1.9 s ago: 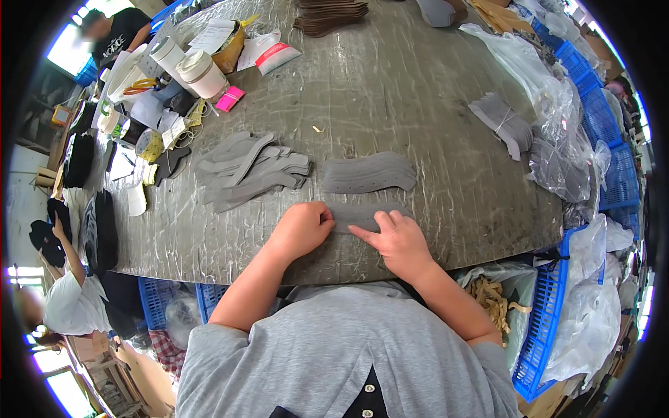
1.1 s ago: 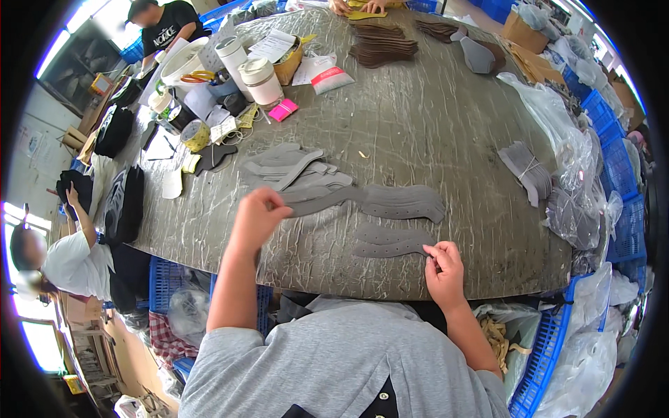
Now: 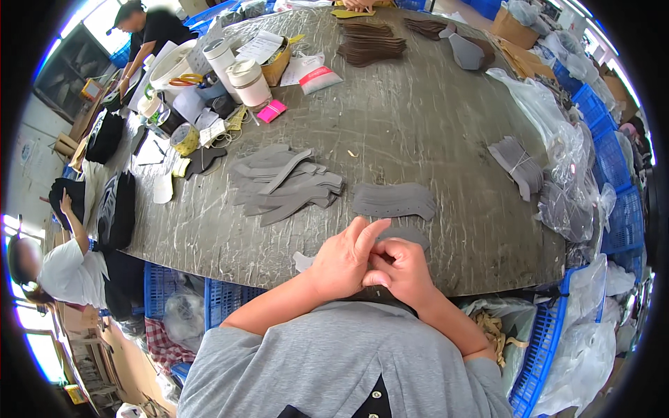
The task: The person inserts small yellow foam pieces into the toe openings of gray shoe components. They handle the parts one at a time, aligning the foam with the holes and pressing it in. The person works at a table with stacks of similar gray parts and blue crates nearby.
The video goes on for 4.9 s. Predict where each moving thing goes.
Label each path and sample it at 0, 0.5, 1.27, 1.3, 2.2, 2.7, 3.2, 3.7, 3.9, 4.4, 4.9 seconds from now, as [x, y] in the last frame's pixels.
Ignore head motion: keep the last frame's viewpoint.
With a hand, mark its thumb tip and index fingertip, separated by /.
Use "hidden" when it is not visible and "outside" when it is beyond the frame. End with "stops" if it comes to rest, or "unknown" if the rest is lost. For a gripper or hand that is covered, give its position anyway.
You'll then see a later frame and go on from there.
narrow gray curved strip: [311, 263] hidden hidden hidden [367, 251] [371, 246] [377, 246] [376, 244] [375, 243] [380, 241] [371, 237]
yellow backing paper strip: hidden hidden hidden hidden hidden [381, 246] [387, 241] [389, 243] [391, 244] [394, 247] [418, 248]
left hand: [393, 287]/[385, 221] [385, 274]/[388, 224] [381, 305]/[391, 223] [381, 303]/[391, 223] [359, 258]/[374, 251] [372, 251]/[369, 237] [378, 244]/[375, 230] [386, 249]/[395, 234] [381, 239]/[378, 220] [380, 242]/[382, 228] [344, 241]/[355, 227]
right hand: [371, 257]/[369, 254] [369, 259]/[367, 260] [369, 264]/[367, 261] [368, 264]/[367, 262] [381, 251]/[378, 249] [386, 250]/[388, 247] [394, 251]/[399, 243] [399, 251]/[402, 245] [402, 244]/[402, 241] [396, 239]/[397, 249] [438, 242]/[445, 255]

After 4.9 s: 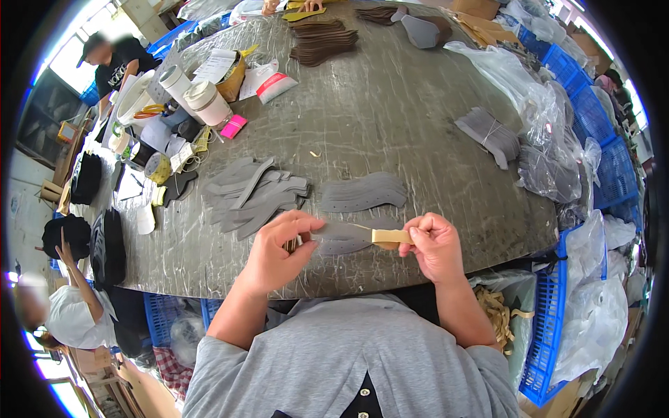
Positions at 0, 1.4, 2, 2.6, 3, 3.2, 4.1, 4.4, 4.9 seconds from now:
narrow gray curved strip: [340, 234] [358, 258] [365, 256] [373, 253] [372, 252] stops
left hand: [313, 242]/[320, 227] [344, 264]/[352, 257] [348, 261]/[360, 251] [350, 254]/[361, 246] [350, 253]/[359, 246] [350, 253]/[360, 246] [351, 250]/[361, 243] stops
right hand: [411, 228]/[421, 240] [380, 261]/[384, 261] [380, 262]/[385, 256] [416, 274]/[417, 269] [410, 278]/[411, 277] [411, 278]/[413, 277] [409, 276]/[410, 276] [412, 274]/[417, 272] [408, 275]/[409, 272]

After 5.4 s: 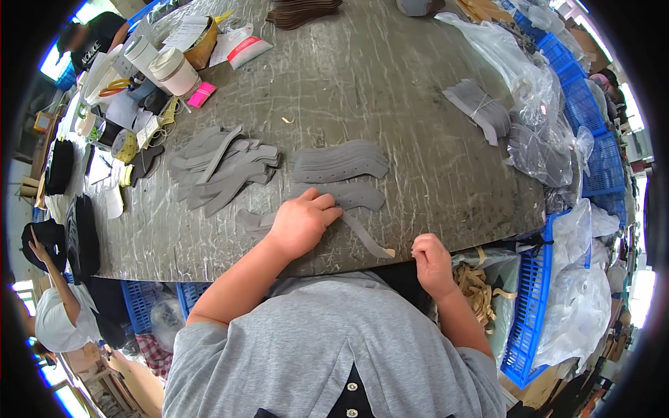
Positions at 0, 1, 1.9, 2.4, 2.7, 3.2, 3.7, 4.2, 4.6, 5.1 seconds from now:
narrow gray curved strip: [350, 220] [351, 221] [273, 198] [330, 225] [335, 213] [336, 212] [329, 213] [326, 212] [325, 200] hidden
narrow gray curved strip: hidden hidden hidden hidden hidden hidden hidden hidden [252, 180] [260, 248]
yellow backing paper strip: [390, 253] [408, 252] hidden hidden hidden hidden hidden hidden hidden hidden
gray perforated shoe piece: [343, 194] [343, 194] [331, 200] [331, 199] [331, 199] [331, 199] [331, 199] [331, 199] [327, 192] hidden
left hand: [324, 221]/[336, 214] [325, 220]/[337, 212] [245, 215]/[243, 207] [280, 228]/[279, 226] [292, 215]/[290, 211] [298, 208]/[295, 204] [298, 208]/[294, 204] [297, 207]/[294, 202] [219, 198]/[212, 193] [353, 253]/[333, 185]
right hand: [409, 254]/[412, 251] [415, 249]/[419, 252] [364, 236]/[361, 198] [382, 241]/[387, 222] [372, 218]/[380, 214] [371, 216]/[381, 213] [358, 222]/[354, 212] [351, 226]/[329, 213] [347, 216]/[337, 197] [328, 230]/[325, 223]

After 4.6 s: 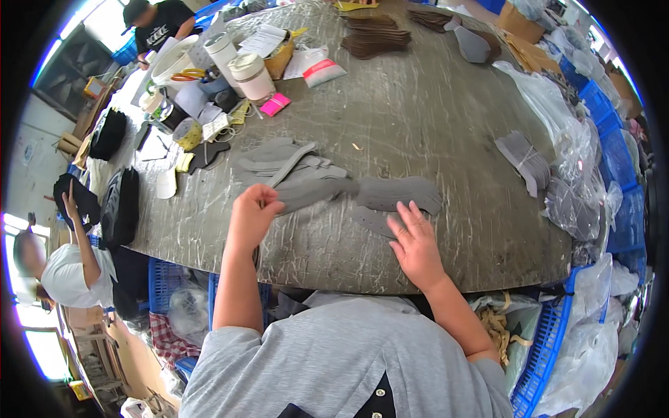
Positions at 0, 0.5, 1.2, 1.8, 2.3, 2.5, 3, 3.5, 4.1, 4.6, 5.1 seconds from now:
narrow gray curved strip: [317, 195] [317, 259] [320, 258] [345, 255] [368, 252] [378, 251] [395, 264] [390, 236] [389, 237] [390, 238] [386, 234]
yellow backing paper strip: hidden hidden hidden hidden hidden hidden [407, 232] [454, 277] [436, 256] [428, 254] [457, 278]
left hand: [282, 206]/[275, 200] [404, 277]/[395, 214] [403, 285]/[400, 219] [366, 264]/[393, 207] [367, 280]/[402, 213] [376, 256]/[398, 213] [380, 244]/[386, 237] [342, 227]/[339, 223] [354, 226]/[350, 221] [355, 226]/[351, 221] [351, 222]/[347, 215]
right hand: [397, 244]/[392, 226] [383, 253]/[381, 247] [378, 258]/[379, 257] [378, 251]/[377, 252] [379, 256]/[379, 257] [380, 254]/[380, 254] [417, 228]/[410, 226] [452, 237]/[453, 233] [418, 251]/[425, 247] [419, 252]/[421, 245] [414, 257]/[408, 240]

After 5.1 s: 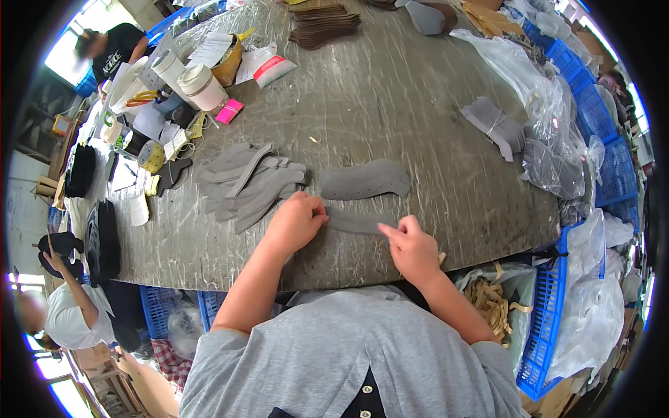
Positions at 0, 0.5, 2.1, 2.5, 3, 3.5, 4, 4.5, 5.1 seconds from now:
narrow gray curved strip: [358, 224] [341, 236] hidden hidden hidden hidden hidden hidden hidden
narrow gray curved strip: hidden hidden [346, 224] [361, 234] [357, 235] [354, 235] [353, 236] [338, 236] hidden
yellow backing paper strip: hidden hidden [494, 203] [449, 248] [447, 246] [441, 237] [441, 232] [405, 247] [395, 263]
left hand: [320, 216]/[316, 211] [299, 230]/[276, 195] [298, 229]/[294, 227] [319, 234]/[315, 233] [319, 233]/[313, 232] [320, 235]/[314, 234] [313, 233]/[307, 231] [287, 231]/[280, 212] [349, 243]/[374, 213]
right hand: [392, 242]/[382, 227] [378, 246]/[374, 234] [493, 201]/[497, 199] [395, 238]/[402, 233] [393, 237]/[399, 230] [392, 241]/[386, 239] [393, 240]/[391, 233] [434, 221]/[419, 217] [379, 228]/[378, 228]

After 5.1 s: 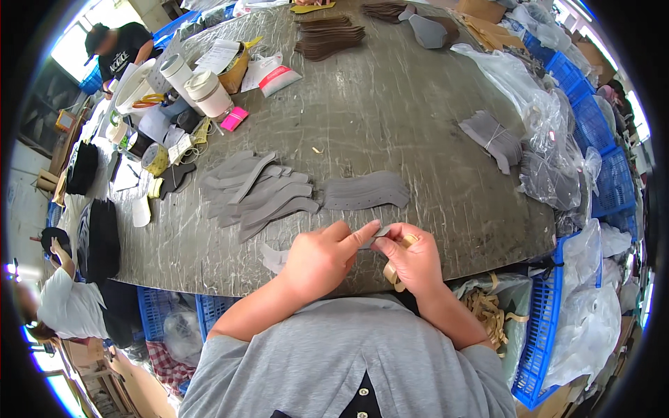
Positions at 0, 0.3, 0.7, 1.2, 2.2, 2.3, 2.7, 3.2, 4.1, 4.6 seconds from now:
narrow gray curved strip: [285, 259] [285, 265] [292, 269] [375, 264] [361, 246] [355, 241] [354, 243] [352, 243] hidden hidden
narrow gray curved strip: hidden hidden hidden hidden hidden hidden hidden hidden [274, 218] [296, 264]
yellow backing paper strip: [393, 271] [403, 245] [398, 246] [386, 276] hidden hidden hidden hidden hidden hidden
stack of gray perforated shoe pieces: [366, 190] [366, 190] [366, 190] [366, 190] [366, 190] [366, 190] [366, 190] [366, 190] [362, 200] [366, 218]
left hand: [349, 251]/[373, 222] [346, 254]/[376, 221] [360, 259]/[377, 219] [367, 252]/[375, 240] [316, 246]/[313, 242] [313, 242]/[310, 239] [317, 238]/[314, 235] [316, 238]/[313, 235] [246, 222]/[234, 206] [384, 287]/[380, 222]
right hand: [378, 237]/[377, 237] [379, 237]/[379, 239] [379, 234]/[382, 235] [388, 239]/[384, 241] [404, 253]/[409, 246] [388, 247]/[393, 242] [388, 248]/[392, 242] [388, 247]/[386, 239] [356, 242]/[362, 199] [358, 263]/[357, 256]

